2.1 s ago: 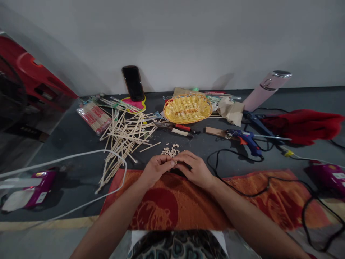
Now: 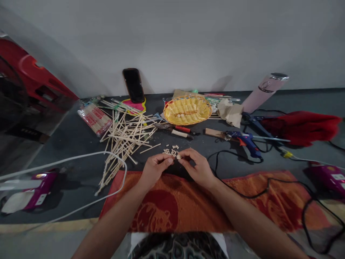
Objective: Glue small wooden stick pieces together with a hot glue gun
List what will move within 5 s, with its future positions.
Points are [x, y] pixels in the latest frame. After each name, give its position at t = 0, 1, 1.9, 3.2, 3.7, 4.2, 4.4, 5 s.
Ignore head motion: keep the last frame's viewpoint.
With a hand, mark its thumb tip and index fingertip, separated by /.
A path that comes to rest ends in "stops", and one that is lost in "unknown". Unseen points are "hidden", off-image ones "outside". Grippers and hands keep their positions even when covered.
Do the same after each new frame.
small glued wooden piece cluster: [178, 157] [190, 114] hidden hidden hidden hidden hidden hidden
left hand: [172, 160]/[174, 160] [161, 153]/[164, 151] [155, 148]/[158, 146] [156, 156]/[165, 150] [159, 155]/[165, 151] [172, 161]/[176, 161] [172, 161]/[177, 164] [174, 160]/[173, 157]
right hand: [181, 161]/[178, 158] [190, 116]/[188, 114] [186, 115]/[184, 110] [186, 156]/[178, 154] [187, 153]/[181, 152] [188, 153]/[182, 152] [188, 154]/[182, 153] [183, 160]/[177, 156]

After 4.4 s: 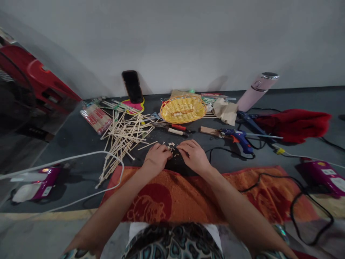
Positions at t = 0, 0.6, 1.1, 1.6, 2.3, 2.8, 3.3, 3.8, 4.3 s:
left hand: [167, 156]/[172, 159] [168, 154]/[167, 152] [169, 157]/[167, 153] [168, 157]/[169, 152] [169, 157]/[167, 152] [169, 158]/[168, 153] [166, 155]/[168, 152] stops
right hand: [181, 149]/[176, 148] [176, 154]/[171, 151] [173, 157]/[171, 158] [174, 155]/[172, 155] [173, 157]/[170, 158] [173, 158]/[170, 159] [206, 141]/[201, 138] [239, 142]/[244, 144] [241, 138]/[234, 135]

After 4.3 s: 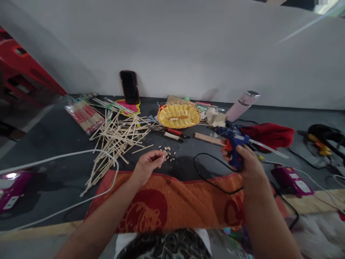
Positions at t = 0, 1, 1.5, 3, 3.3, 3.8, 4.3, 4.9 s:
blue hot glue gun: [234, 142] [190, 155] stops
right hand: [235, 145]/[228, 142] [193, 160]/[190, 146] stops

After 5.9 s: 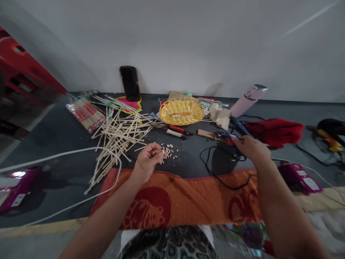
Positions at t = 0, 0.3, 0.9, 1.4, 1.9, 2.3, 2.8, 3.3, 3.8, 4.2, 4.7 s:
small glued wooden piece cluster: [163, 152] [162, 150] [160, 150] [170, 155] [171, 155] [171, 156] [171, 156] [172, 157] [172, 158] stops
left hand: [163, 153]/[160, 148] [161, 152]/[158, 147] [161, 151]/[159, 148] [170, 157]/[168, 154] [170, 158]/[170, 156] [170, 158]/[170, 156] [170, 157]/[169, 156] [170, 158]/[170, 156] [172, 161]/[172, 156] stops
right hand: [233, 138]/[240, 141] [203, 146]/[200, 140] [178, 157]/[175, 157] [176, 156]/[175, 158] [174, 156]/[172, 159] [174, 157]/[172, 160] [175, 157]/[173, 157] [175, 159]/[172, 157] [175, 158]/[173, 157] [174, 161]/[172, 158] [175, 161]/[173, 159]

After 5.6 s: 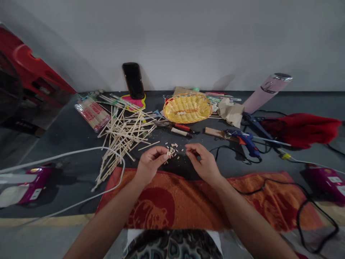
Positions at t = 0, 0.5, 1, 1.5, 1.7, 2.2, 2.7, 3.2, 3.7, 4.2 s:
small glued wooden piece cluster: [169, 154] [170, 154] [175, 159] [176, 159] [176, 159] [176, 160] [176, 160] [176, 160] stops
left hand: [169, 156]/[169, 154] [170, 157]/[170, 154] [174, 162]/[174, 159] [174, 162]/[175, 159] [174, 162]/[175, 159] [173, 163]/[175, 160] [173, 162]/[176, 160] [173, 162]/[176, 160] [175, 163]/[178, 161] [176, 164]/[178, 162]
right hand: [188, 153]/[183, 149] [181, 157]/[177, 158] [181, 158]/[179, 158] [179, 163]/[179, 162] [181, 161]/[180, 159] [180, 162]/[178, 159] [180, 163]/[176, 161] [180, 164]/[178, 158] [179, 164]/[176, 162] [180, 165]/[174, 161]

